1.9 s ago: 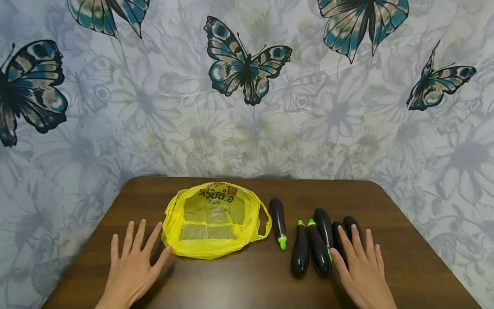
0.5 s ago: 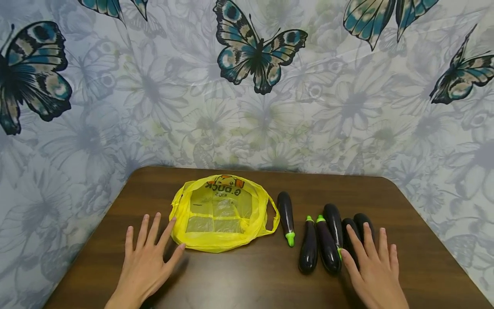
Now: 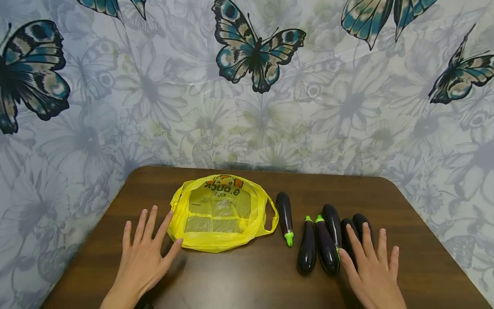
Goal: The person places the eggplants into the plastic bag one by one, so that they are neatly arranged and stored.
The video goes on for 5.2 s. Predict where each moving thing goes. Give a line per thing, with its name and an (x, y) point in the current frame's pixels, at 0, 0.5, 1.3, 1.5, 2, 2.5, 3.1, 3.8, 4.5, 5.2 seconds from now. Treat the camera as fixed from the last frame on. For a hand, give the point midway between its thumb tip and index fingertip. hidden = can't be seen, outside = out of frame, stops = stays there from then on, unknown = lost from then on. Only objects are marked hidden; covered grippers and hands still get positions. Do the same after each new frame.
left hand: (175, 227) (183, 220) (179, 219) (180, 220) (184, 231) (187, 235) stops
right hand: (346, 240) (347, 237) (368, 231) (373, 233) (375, 239) (371, 240) (375, 242) (378, 244) stops

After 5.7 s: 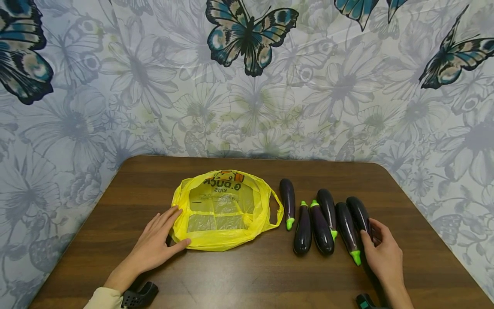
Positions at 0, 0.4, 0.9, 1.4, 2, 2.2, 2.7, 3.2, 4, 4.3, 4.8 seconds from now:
dark purple eggplant with green stem: (360, 217) (363, 216) (366, 213) (365, 212) (362, 211) (360, 210) (355, 210) (350, 210) (338, 211) (335, 212) (331, 213)
right hand: (370, 226) (372, 225) (374, 222) (373, 221) (370, 219) (368, 220) (363, 220) (358, 219) (347, 221) (344, 222) (342, 222)

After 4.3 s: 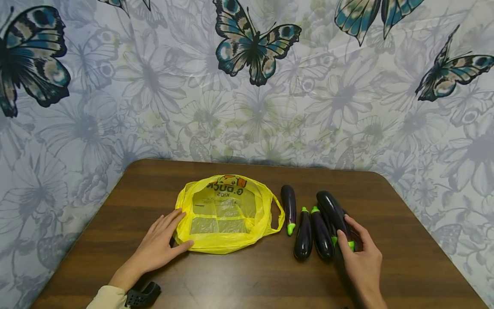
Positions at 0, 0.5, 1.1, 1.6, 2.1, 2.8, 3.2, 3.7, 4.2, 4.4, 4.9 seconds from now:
dark purple eggplant with green stem: (335, 216) (332, 217) (330, 216) (327, 215) (318, 213) (296, 207) (286, 206) (271, 206) (260, 207) (254, 207) (237, 212)
right hand: (344, 226) (342, 227) (340, 227) (338, 226) (328, 223) (307, 216) (295, 215) (281, 215) (268, 216) (262, 216) (244, 218)

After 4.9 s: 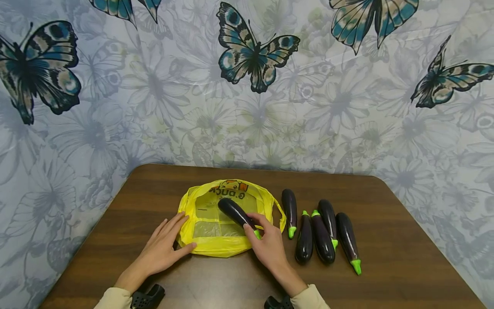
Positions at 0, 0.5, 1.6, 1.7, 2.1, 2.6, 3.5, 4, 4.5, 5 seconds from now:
dark purple eggplant with green stem: (238, 215) (228, 216) (215, 217) (214, 217) (206, 220) (202, 223) (201, 220) (198, 217) stops
right hand: (244, 221) (234, 222) (219, 223) (217, 224) (211, 228) (205, 234) (201, 233) (198, 232) (199, 231) (206, 231)

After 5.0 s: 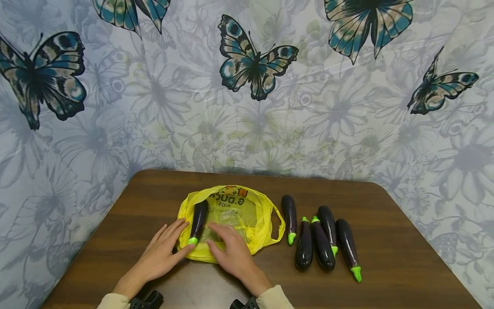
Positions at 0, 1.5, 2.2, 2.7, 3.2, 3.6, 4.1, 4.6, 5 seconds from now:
right hand: (205, 235) (231, 241) (245, 242) (257, 239) (274, 236) (286, 233) (299, 230) (315, 226) (328, 226)

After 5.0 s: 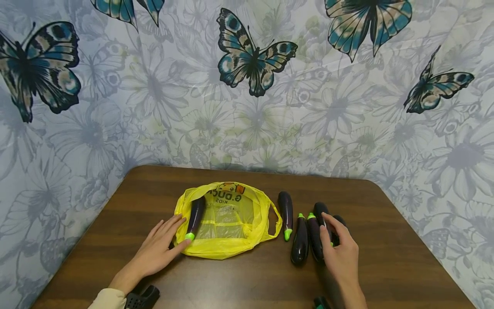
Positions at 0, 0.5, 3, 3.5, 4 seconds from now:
right hand: (324, 223) (336, 223) (346, 232) (349, 232) (348, 226)

